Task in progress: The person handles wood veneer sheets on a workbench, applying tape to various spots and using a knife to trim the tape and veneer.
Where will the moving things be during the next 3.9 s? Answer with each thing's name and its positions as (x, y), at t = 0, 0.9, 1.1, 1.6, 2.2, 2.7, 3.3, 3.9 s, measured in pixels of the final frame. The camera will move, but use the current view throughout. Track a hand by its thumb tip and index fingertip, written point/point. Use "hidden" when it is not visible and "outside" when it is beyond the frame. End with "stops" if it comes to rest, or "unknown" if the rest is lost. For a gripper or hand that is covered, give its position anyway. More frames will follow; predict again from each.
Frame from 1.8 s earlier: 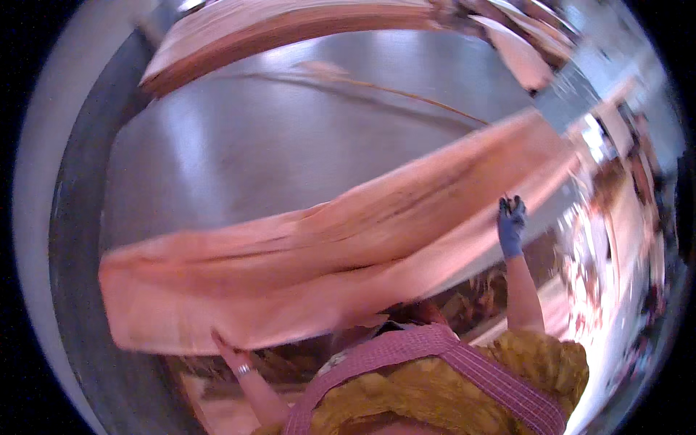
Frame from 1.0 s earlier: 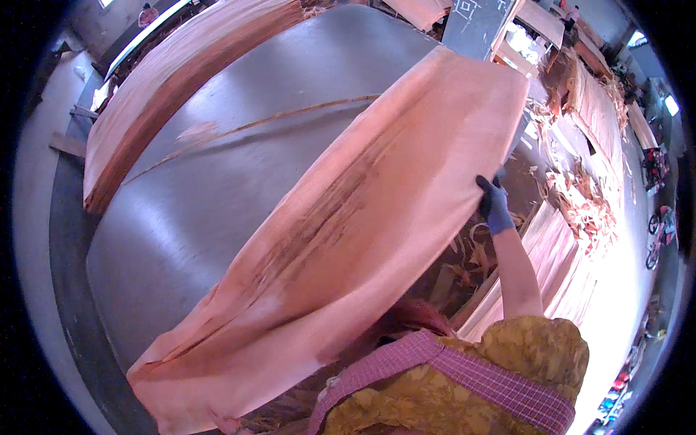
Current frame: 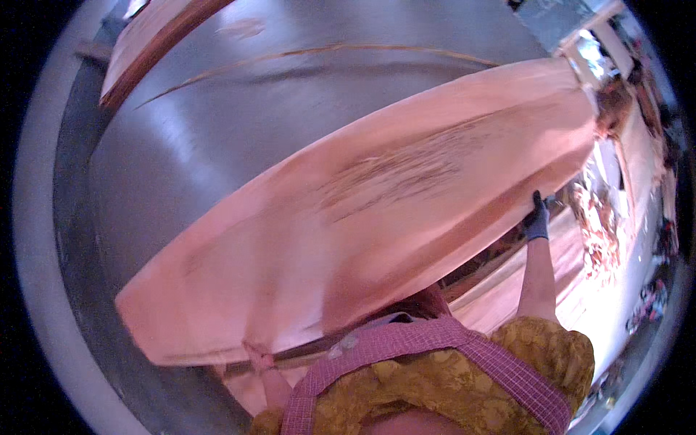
large veneer sheet with a hole: (353, 217) (370, 200) (368, 197) (365, 200) (369, 222) (379, 198) (385, 193) (379, 209)
small dark knife: (547, 201) (500, 146) (486, 132) (507, 149) (522, 230) (515, 208) (538, 203) (566, 197)
left hand: (244, 339)/(252, 335) (292, 254)/(260, 211) (294, 255)/(266, 210) (278, 270)/(271, 267) (334, 340)/(333, 336) (270, 325)/(282, 300) (267, 320)/(271, 301) (257, 341)/(254, 336)
right hand: (536, 192)/(533, 185) (500, 161)/(507, 129) (494, 151)/(482, 111) (505, 152)/(498, 131) (521, 231)/(515, 224) (522, 199)/(516, 197) (515, 185)/(502, 175) (551, 180)/(554, 172)

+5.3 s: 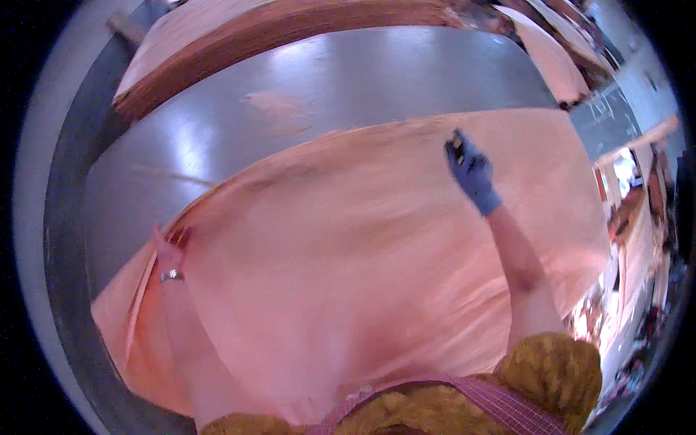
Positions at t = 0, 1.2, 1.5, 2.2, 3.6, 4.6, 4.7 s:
large veneer sheet with a hole: (353, 266) (251, 270) (385, 186) stops
small dark knife: (457, 147) (408, 241) (402, 236) (338, 230) (205, 359) (442, 413) (451, 406)
left hand: (157, 222)/(174, 221) (135, 185)/(132, 197) (175, 243)/(155, 236) (168, 351)/(158, 353) (129, 354)/(136, 353) (301, 350)/(289, 335) (305, 344)/(292, 330)
right hand: (450, 148)/(459, 134) (407, 246)/(407, 231) (401, 242)/(401, 228) (331, 233)/(335, 217) (211, 368)/(200, 356) (442, 415)/(450, 408) (450, 411)/(458, 404)

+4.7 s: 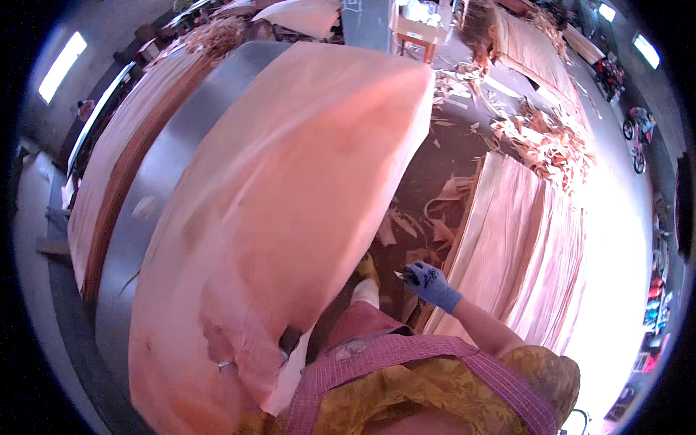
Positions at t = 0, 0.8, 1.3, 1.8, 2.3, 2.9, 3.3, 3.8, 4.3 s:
large veneer sheet with a hole: (277, 207) (277, 207) (277, 207) (277, 207) (325, 182) (314, 189) (314, 198) (315, 168) (317, 162)
long bamboo stick: (130, 281) (130, 281) (130, 281) (339, 54) (318, 55) (314, 60) (303, 63) (288, 67) (253, 55)
small dark knife: (406, 276) (448, 68) (411, 59) (348, 41) (319, 46) hidden hidden hidden hidden
left hand: (226, 316)/(214, 313) (427, 87)/(425, 73) (433, 67)/(426, 57) (420, 90)/(420, 94) (448, 108)/(433, 107) (442, 120)/(439, 122) (441, 123)/(438, 126) (427, 80)/(438, 87) (432, 78)/(442, 86)
right hand: (411, 280)/(410, 268) (439, 72)/(437, 71) (408, 60)/(405, 61) (346, 45)/(345, 45) (320, 43)/(316, 44) (319, 54)/(310, 55) (333, 51)/(324, 50) (319, 42)/(312, 42) (318, 35)/(313, 33)

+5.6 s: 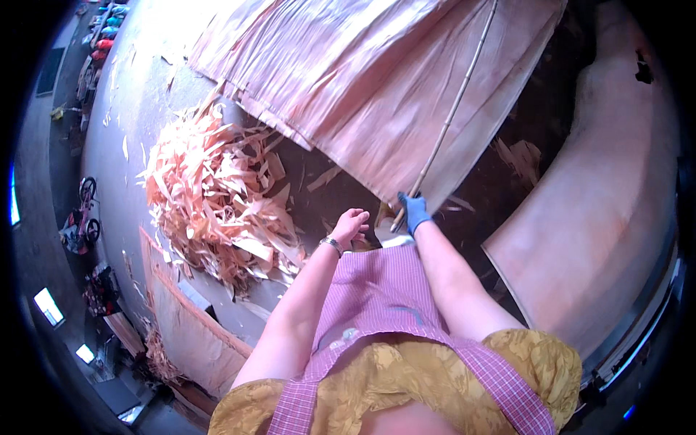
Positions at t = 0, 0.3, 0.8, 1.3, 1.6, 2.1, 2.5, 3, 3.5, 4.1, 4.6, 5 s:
long bamboo stick: (459, 98) (472, 84) (508, 68) (499, 61) (510, 66) (504, 59) (503, 78) (450, 58) (329, 224) (328, 151) (328, 71) (330, 17)
wrinkled veneer sheet: (419, 87) (407, 76) (408, 52) (402, 35) (408, 39) (415, 27) (392, 50) (371, 20) (409, 23) (433, 45) (392, 7) outside
left hand: (368, 211)/(363, 209) (351, 165)/(348, 173) (374, 174)/(372, 183) (321, 148)/(323, 152) (312, 159)/(319, 163) (287, 137)/(293, 141) (241, 94)/(244, 99) (296, 133)/(299, 129) (349, 189)/(357, 186) (391, 233)/(391, 229) (317, 125)/(326, 120) (238, 37)/(243, 40)
right hand: (399, 190)/(404, 192) (400, 201)/(409, 202) (434, 230)/(448, 229) (423, 231)/(438, 233) (436, 254)/(450, 256) (426, 247)/(438, 250) (432, 253)/(445, 255) (372, 245)/(383, 245) (346, 200)/(346, 204) (333, 204)/(345, 200) (306, 153)/(315, 150) (298, 103)/(299, 117)

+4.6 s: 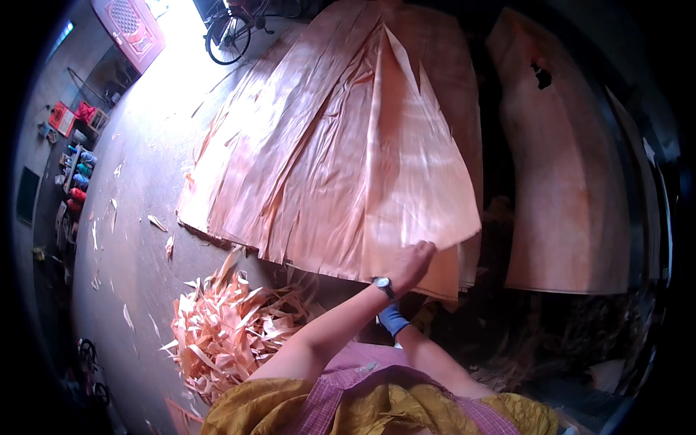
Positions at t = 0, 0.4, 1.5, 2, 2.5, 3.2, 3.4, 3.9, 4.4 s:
large veneer sheet with a hole: (565, 163) (565, 163) (565, 163) (565, 163) (565, 163) (607, 203) (602, 201) (596, 190) (622, 211)
long bamboo stick: (389, 221) (376, 180) (449, 203) (600, 225) (624, 215) (620, 206) (620, 205) hidden hidden
small dark knife: hidden hidden hidden hidden (616, 277) (631, 261) (632, 244) (605, 235) (625, 283)
wrinkled veneer sheet: (419, 163) (397, 155) (393, 128) stops
left hand: (428, 255)/(431, 251) (322, 207)/(325, 210) (374, 330)/(369, 332) (527, 320)/(525, 315) (610, 282)/(609, 294) (607, 285)/(604, 296) (606, 285)/(601, 291) (610, 289)/(607, 291) (619, 290)/(618, 293)
right hand: (375, 289)/(378, 284) (375, 251)/(380, 261) (463, 347)/(464, 352) (574, 332)/(573, 331) (616, 276)/(617, 272) (630, 263)/(630, 259) (633, 249)/(630, 241) (607, 244)/(603, 233) (623, 282)/(621, 283)

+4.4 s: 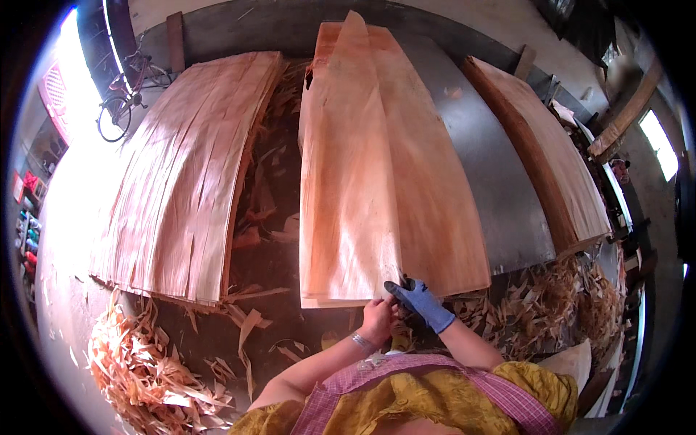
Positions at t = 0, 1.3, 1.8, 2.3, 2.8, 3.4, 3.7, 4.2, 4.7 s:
large veneer sheet with a hole: (375, 174) (396, 173) (406, 174) (414, 178) (428, 181) (417, 170) (396, 163) stops
long bamboo stick: hidden hidden hidden hidden hidden hidden (529, 179) (545, 191) (570, 178)
small dark knife: (406, 282) (537, 253) (537, 255) (544, 242) (550, 239) (541, 245) (535, 261) (555, 280) (580, 238)
left hand: (391, 294)/(394, 299) (403, 280)/(402, 275) (418, 281)/(417, 279) (438, 267)/(439, 269) (449, 259)/(451, 262) (488, 259)/(483, 261) (521, 253)/(510, 238) (521, 247)/(511, 235) (534, 228)/(526, 221)
right hand: (393, 280)/(399, 283) (528, 255)/(529, 250) (532, 251)/(530, 251) (543, 238)/(542, 242) (546, 238)/(543, 241) (539, 244)/(535, 243) (532, 263)/(531, 262) (552, 277)/(552, 281) (578, 236)/(577, 238)

